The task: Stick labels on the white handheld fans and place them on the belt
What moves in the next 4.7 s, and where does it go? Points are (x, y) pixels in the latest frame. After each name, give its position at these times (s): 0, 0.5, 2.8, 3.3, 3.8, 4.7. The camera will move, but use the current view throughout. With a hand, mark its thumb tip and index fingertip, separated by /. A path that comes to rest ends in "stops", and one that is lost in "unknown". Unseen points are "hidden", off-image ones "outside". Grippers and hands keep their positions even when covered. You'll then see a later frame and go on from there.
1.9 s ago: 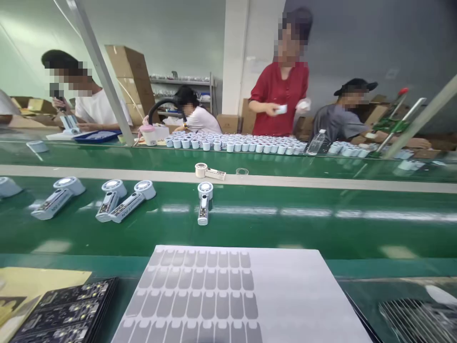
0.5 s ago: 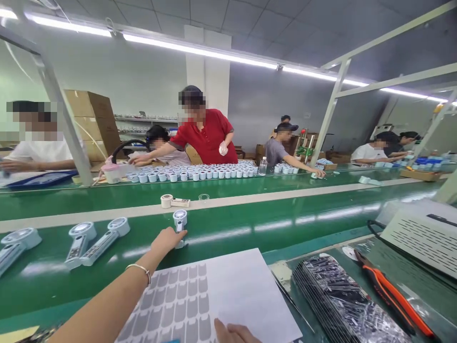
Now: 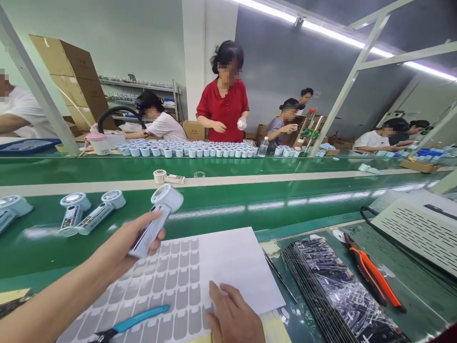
white handheld fan: (157, 219) (111, 321) hidden hidden outside (164, 218)
left hand: (160, 218)/(164, 225) (105, 328)/(123, 304) unknown
right hand: (217, 315)/(204, 285) (218, 310)/(213, 282) outside outside outside (199, 263)/(197, 269)

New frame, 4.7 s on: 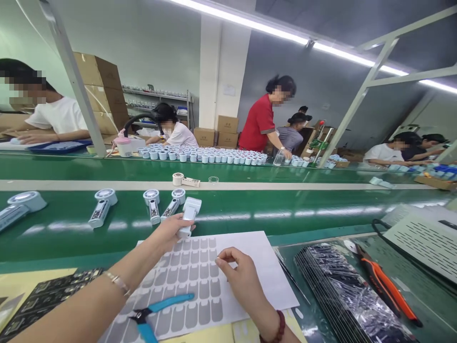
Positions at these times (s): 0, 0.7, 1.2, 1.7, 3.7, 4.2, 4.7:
white handheld fan: (189, 215) (241, 210) stops
white handheld fan: (152, 205) (161, 199) (163, 260) outside hidden hidden outside
left hand: (195, 219)/(194, 216) (185, 206)/(180, 202) (153, 251)/(168, 259) (152, 312)/(150, 309) unknown
right hand: (218, 259)/(216, 265) (215, 245)/(209, 226) (210, 250)/(214, 234) outside/(167, 328) outside outside outside

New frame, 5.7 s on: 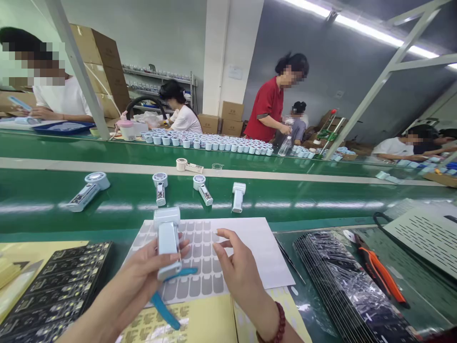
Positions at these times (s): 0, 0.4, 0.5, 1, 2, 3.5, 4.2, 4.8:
white handheld fan: (168, 241) (190, 186) (192, 183) (195, 193) stops
white handheld fan: (202, 189) (202, 189) (202, 189) (206, 188) (144, 303) hidden (155, 300) (168, 275)
left hand: (181, 251)/(180, 235) (187, 187)/(184, 188) (191, 186)/(184, 182) (216, 187)/(214, 191) (151, 281)/(150, 281) unknown
right hand: (215, 247)/(214, 237) (220, 240)/(212, 226) (219, 240)/(211, 228) (217, 242)/(212, 223) outside/(172, 293) (194, 302)/(192, 310) (165, 334)/(168, 334) (175, 306)/(179, 310)

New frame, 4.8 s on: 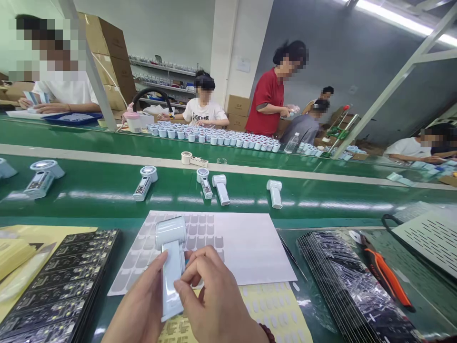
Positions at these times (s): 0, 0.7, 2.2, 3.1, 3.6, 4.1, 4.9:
white handheld fan: (172, 264) (184, 184) (205, 190) stops
white handheld fan: (204, 182) (204, 182) (139, 295) (131, 318) (137, 308) (142, 299) (170, 252)
left hand: (168, 256)/(177, 246) (185, 178)/(182, 178) (157, 268)/(153, 269) (160, 274)/(157, 276) unknown
right hand: (178, 293)/(182, 297) (224, 248)/(216, 228) outside/(167, 283) outside/(180, 264) (195, 306)/(193, 312) (183, 314)/(190, 315) (189, 266)/(189, 271)

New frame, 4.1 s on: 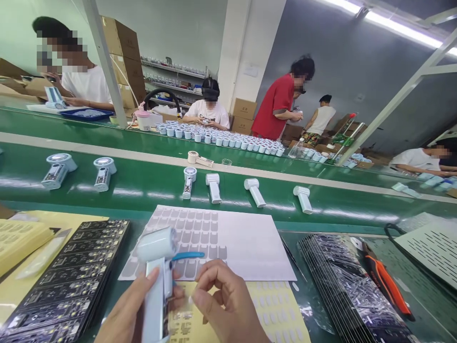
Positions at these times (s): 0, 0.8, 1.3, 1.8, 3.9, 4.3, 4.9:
white handheld fan: (157, 279) (185, 238) (181, 173) (199, 187) stops
white handheld fan: (189, 182) (189, 182) (189, 182) (203, 178) hidden hidden hidden
left hand: (167, 271)/(172, 269) (180, 234)/(188, 231) (175, 180)/(174, 179) (206, 178)/(203, 181) unknown
right hand: (190, 299)/(195, 301) (196, 256)/(196, 261) (229, 260)/(221, 238) (226, 257)/(220, 235) (191, 283)/(192, 275) (194, 308)/(192, 312) (182, 317)/(187, 317)

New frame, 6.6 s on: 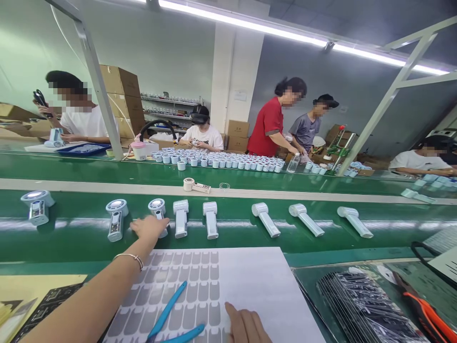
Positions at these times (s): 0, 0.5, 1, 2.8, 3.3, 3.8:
white handheld fan: (159, 215) (135, 307) outside hidden hidden outside
left hand: (167, 207)/(157, 204) (151, 262)/(169, 268) (152, 339)/outside unknown

